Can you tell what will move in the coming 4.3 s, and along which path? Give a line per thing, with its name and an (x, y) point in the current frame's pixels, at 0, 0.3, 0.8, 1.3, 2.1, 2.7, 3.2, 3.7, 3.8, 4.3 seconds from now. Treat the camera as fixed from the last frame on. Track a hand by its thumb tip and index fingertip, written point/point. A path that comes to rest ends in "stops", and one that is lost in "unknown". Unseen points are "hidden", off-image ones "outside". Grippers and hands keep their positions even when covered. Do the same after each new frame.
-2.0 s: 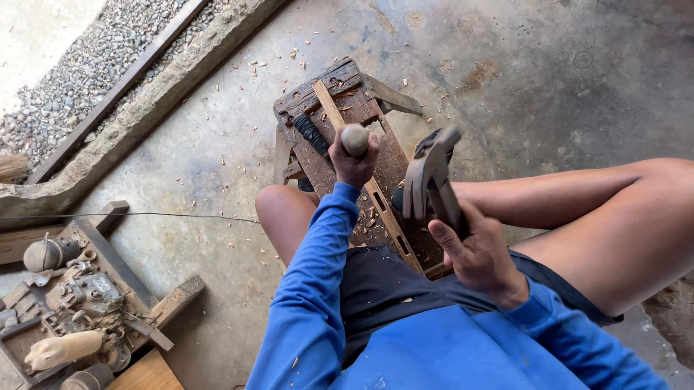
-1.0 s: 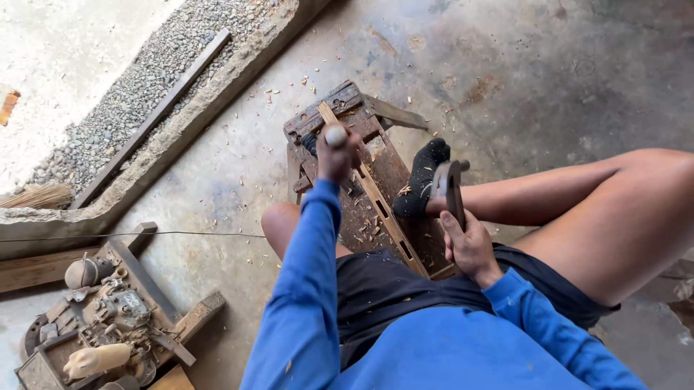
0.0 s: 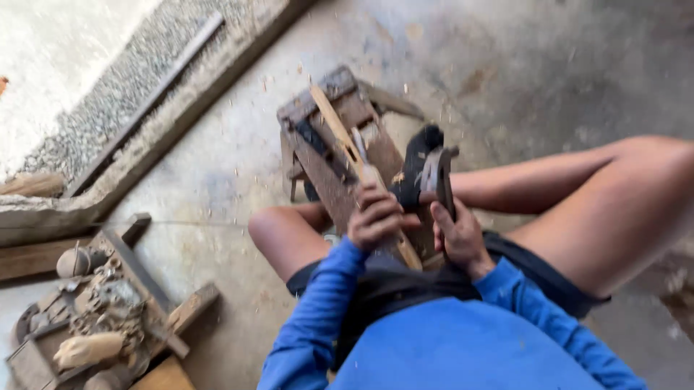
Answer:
claw hammer: (441, 186) (454, 191) (440, 192) (386, 173) (388, 165) (437, 183) (441, 183) (469, 197) (469, 201) (487, 194)
chisel with plain wooden handle: (372, 184) (371, 193) (316, 180) (325, 156) (326, 126) (356, 176) (426, 209) (443, 220) (444, 223) (458, 215)
wooden rail with mortise holes: (359, 165) (359, 165) (359, 165) (359, 165) (359, 165) (359, 165) (359, 165) (357, 175) (354, 175) (357, 104)
left hand: (415, 222)/(404, 224) (416, 222)/(399, 217) (338, 162)/(330, 164) (344, 141)/(337, 142) (341, 122)/(330, 121) (392, 193)/(389, 191) (437, 262)/(439, 249) (376, 193)/(353, 188) (369, 191)/(349, 187) (343, 125)/(357, 108)
right hand: (435, 208)/(432, 218) (445, 207)/(441, 220) (435, 213)/(432, 223) (379, 195)/(388, 189) (387, 198)/(399, 191) (430, 203)/(432, 207) (438, 203)/(424, 208) (443, 207)/(442, 203) (444, 210)/(444, 206) (457, 202)/(452, 202)

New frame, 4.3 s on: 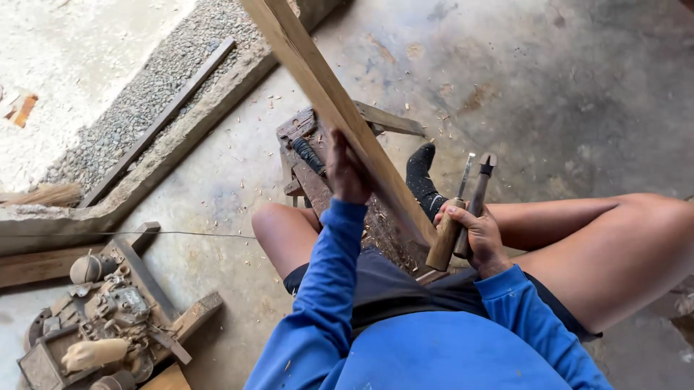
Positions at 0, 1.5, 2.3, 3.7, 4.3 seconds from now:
claw hammer: (477, 200) (479, 189) (498, 172) (477, 149) (469, 143)
chisel with plain wooden handle: (450, 222) (470, 221) (488, 208) (469, 184) (464, 181)
wooden rail with mortise holes: (345, 121) (432, 186) (446, 171) (427, 143) (420, 145)
left hand: (333, 141)/(346, 125) (417, 228)/(415, 215) (419, 274)/(429, 247) (366, 114)/(340, 114) (354, 116)/(321, 110)
right hand: (448, 209)/(444, 209) (472, 211)/(464, 199) (493, 188)/(479, 182) (475, 166)/(463, 160) (468, 164)/(456, 159)

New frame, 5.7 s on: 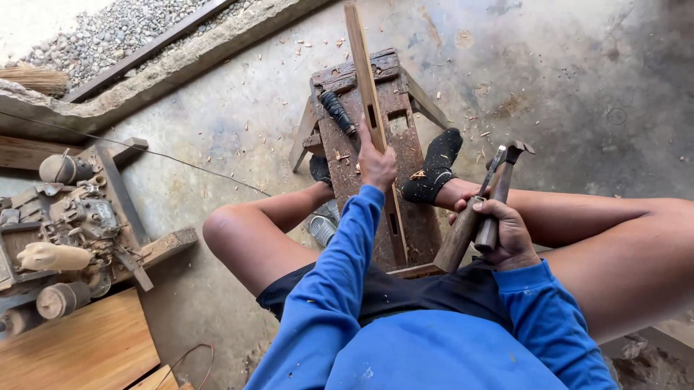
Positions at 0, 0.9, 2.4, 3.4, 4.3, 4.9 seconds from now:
claw hammer: (500, 193) (496, 196) (505, 206) hidden (379, 63) (412, 41)
chisel with plain wooden handle: (467, 220) (467, 225) (485, 239) hidden (261, 21) (322, 19)
wooden rail with mortise holes: (377, 135) (375, 121) (406, 155) (401, 157) (384, 142) (384, 142)
left hand: (388, 146)/(359, 112) (387, 133)/(361, 108) (404, 149)/(385, 132) (388, 114)/(378, 105) (277, 28)/(277, 21) (339, 30)/(325, 25)
right hand: (478, 207)/(477, 191) (478, 210)/(470, 198) (486, 217)/(484, 205) (540, 3)/outside (380, 77)/(397, 76) (400, 68)/(408, 68)

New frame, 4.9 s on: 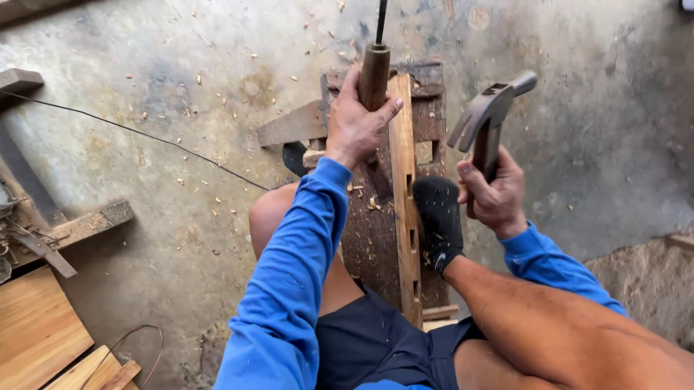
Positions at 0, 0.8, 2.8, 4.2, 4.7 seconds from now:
claw hammer: (487, 135) (501, 179) hidden (483, 249) (484, 284)
chisel with plain wooden handle: (375, 67) (378, 115) (427, 235) stops
chisel with black wrapped handle: (376, 173) (376, 173) (409, 173) (378, 166) (389, 194)
left hand: (399, 95)/(376, 74) (386, 134)/(371, 107) (430, 183)/(420, 160) (402, 175)/(396, 155) (416, 199)/(408, 181)
right hand: (464, 164)/(471, 163) (480, 202)/(482, 195) unknown

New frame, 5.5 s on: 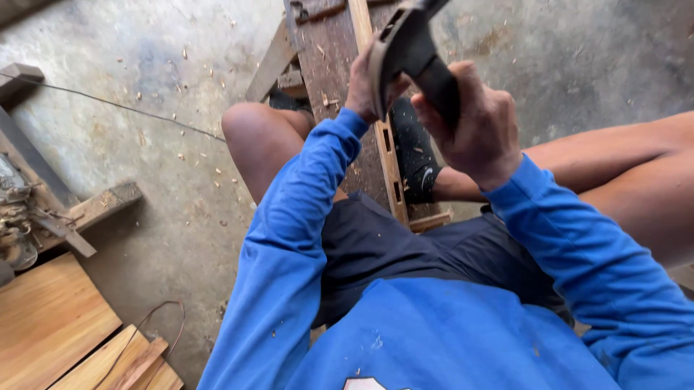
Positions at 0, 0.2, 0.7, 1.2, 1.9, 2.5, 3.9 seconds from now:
claw hammer: (426, 74) (415, 64) (416, 74) (415, 71) (475, 84) (406, 82) (456, 68)
chisel with black wrapped handle: (379, 65) (383, 64) (366, 42) (361, 48) (355, 57) hidden (370, 55)
left hand: (409, 76)/(390, 36) (404, 73)/(395, 33) (390, 66)/(391, 47) (408, 77)/(404, 40) (389, 55)/(379, 49) (399, 71)/(390, 54) (406, 62)/(394, 43)
right hand: (408, 99)/(436, 81) (408, 95)/(439, 77) (407, 106)/(427, 103) (411, 98)/(436, 91) (461, 116)/(458, 123) (404, 106)/(430, 97) (427, 92)/(447, 86)

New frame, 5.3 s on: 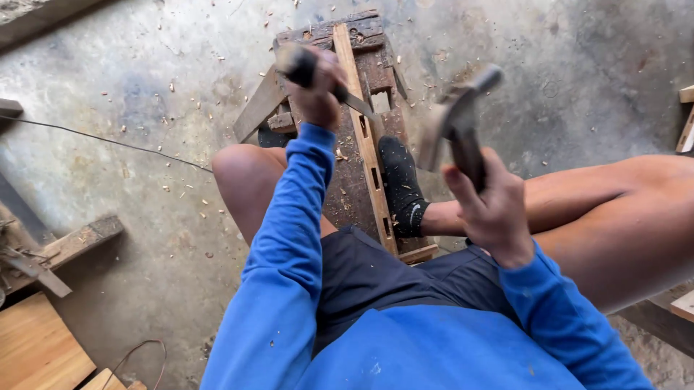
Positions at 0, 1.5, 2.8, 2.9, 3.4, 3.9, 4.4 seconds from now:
claw hammer: (463, 141) (477, 197) (450, 181) (450, 180) (451, 176) (444, 133) (370, 139)
chisel with plain wooden handle: hidden (359, 62) (385, 156) (384, 155) (379, 149) (364, 143) (349, 134)
chisel with black wrapped handle: (323, 81) (339, 127) stops
left hand: (336, 61)/(327, 58) (357, 70)/(341, 41) (409, 189)/(420, 170) (409, 188)/(418, 169) (404, 179)/(409, 161) (387, 141)/(379, 134) (371, 136)/(363, 127)
right hand: (442, 170)/(457, 172) (467, 202)/(462, 209) (441, 193)/(437, 196) (440, 194)/(437, 197) (440, 188)/(439, 190) (436, 153)/(438, 147) (386, 157)/(399, 132)

